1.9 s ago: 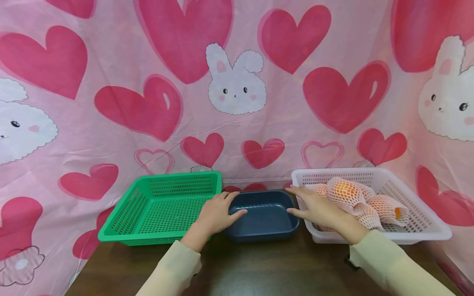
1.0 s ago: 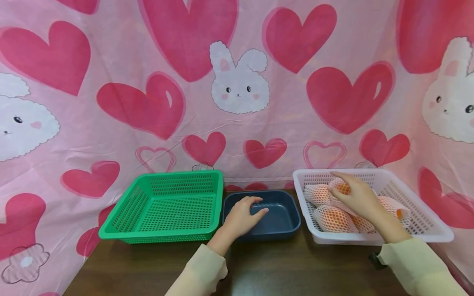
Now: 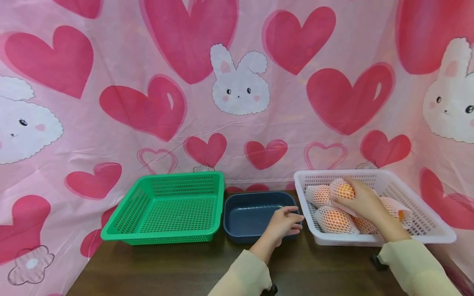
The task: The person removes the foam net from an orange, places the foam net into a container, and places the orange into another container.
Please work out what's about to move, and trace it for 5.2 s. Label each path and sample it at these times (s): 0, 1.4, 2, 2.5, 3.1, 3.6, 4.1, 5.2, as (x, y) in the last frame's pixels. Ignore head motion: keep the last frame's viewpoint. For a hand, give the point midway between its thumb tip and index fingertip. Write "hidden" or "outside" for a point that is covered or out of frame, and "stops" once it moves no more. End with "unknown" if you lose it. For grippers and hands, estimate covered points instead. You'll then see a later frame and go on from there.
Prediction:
orange: (344, 192) (345, 192) (342, 193) (337, 199) (326, 206) (312, 212) (300, 223) (281, 251)
white foam net: (341, 192) (342, 192) (339, 193) (334, 199) (324, 206) (311, 212) (299, 223) (280, 251)
left hand: (303, 214) (311, 217) (311, 218) (311, 219) (309, 221) (301, 227) (286, 234) (270, 251)
right hand: (341, 187) (343, 193) (339, 194) (332, 200) (318, 207) (306, 213) (293, 223) (274, 254)

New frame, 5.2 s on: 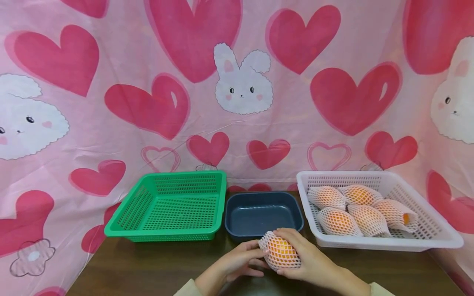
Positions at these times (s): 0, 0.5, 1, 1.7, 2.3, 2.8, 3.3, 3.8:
orange: (281, 252) (272, 261) (267, 267) (265, 269) (267, 274) stops
white foam net: (279, 252) (270, 261) (266, 267) (265, 268) (267, 272) (267, 275) (266, 274) (269, 270)
left hand: (271, 252) (265, 258) (261, 258) (261, 261) (263, 267) (262, 271) (262, 266) (269, 273)
right hand: (275, 255) (266, 265) (262, 269) (266, 257) (267, 266) (268, 271) stops

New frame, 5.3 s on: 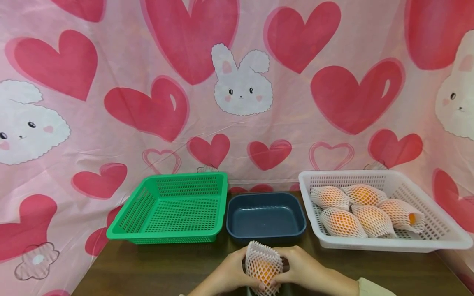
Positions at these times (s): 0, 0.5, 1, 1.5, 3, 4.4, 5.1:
orange: (265, 275) (260, 274) (258, 276) (256, 276) stops
white foam net: (264, 267) (260, 267) (258, 267) (256, 266) (257, 251) (256, 210) (254, 214)
left hand: (264, 272) (259, 272) (255, 268) (254, 265) (258, 272) (261, 278) (261, 279)
right hand: (268, 273) (264, 273) (260, 272) (262, 271) (259, 254) (261, 212) (262, 218)

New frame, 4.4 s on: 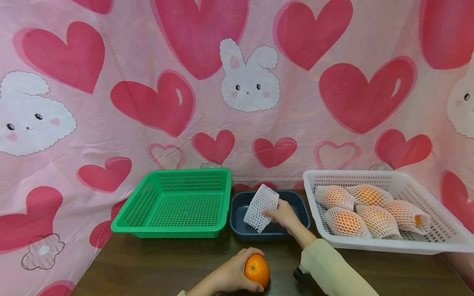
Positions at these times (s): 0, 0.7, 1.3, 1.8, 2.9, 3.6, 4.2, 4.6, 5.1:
orange: (256, 271) (256, 271) (256, 271) (255, 269) (232, 246) (199, 217) (179, 206) (165, 206) (156, 207)
left hand: (263, 276) (264, 276) (264, 276) (263, 272) (240, 240) (203, 209) (181, 200) (166, 199) (156, 201)
right hand: (265, 210) (265, 216) (273, 215) (274, 218) (260, 208) (230, 211) (225, 213) stops

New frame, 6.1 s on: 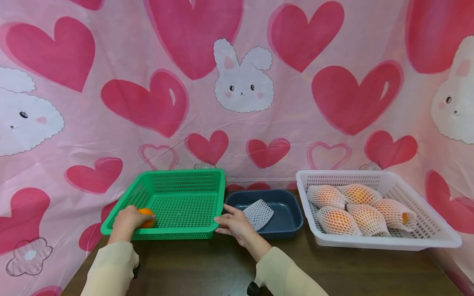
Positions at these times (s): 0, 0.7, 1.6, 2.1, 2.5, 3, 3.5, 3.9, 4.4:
left hand: (141, 219) (140, 220) (140, 206) (157, 195) (176, 195) (202, 202) (229, 208) (247, 211) (272, 214)
right hand: (218, 213) (218, 213) (223, 212) (229, 212) (245, 209) (266, 210) (292, 206) (314, 209) (332, 211)

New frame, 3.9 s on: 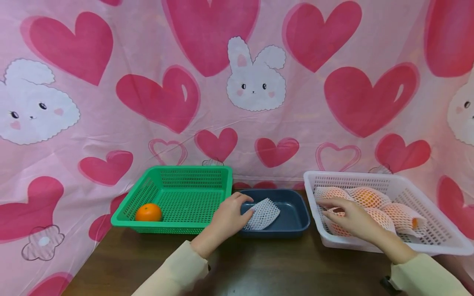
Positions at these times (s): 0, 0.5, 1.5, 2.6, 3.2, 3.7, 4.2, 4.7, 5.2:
orange in white foam net: (340, 224) (340, 224) (341, 222) (338, 222) (341, 219) (342, 216) (345, 215) (334, 212) (317, 217)
left hand: (255, 209) (279, 213) (314, 218) (321, 218) (320, 218) (320, 220) (320, 225) (316, 226) (306, 231)
right hand: (322, 210) (340, 213) (338, 217) (334, 223) (337, 220) (338, 217) (339, 214) (326, 213) (310, 218)

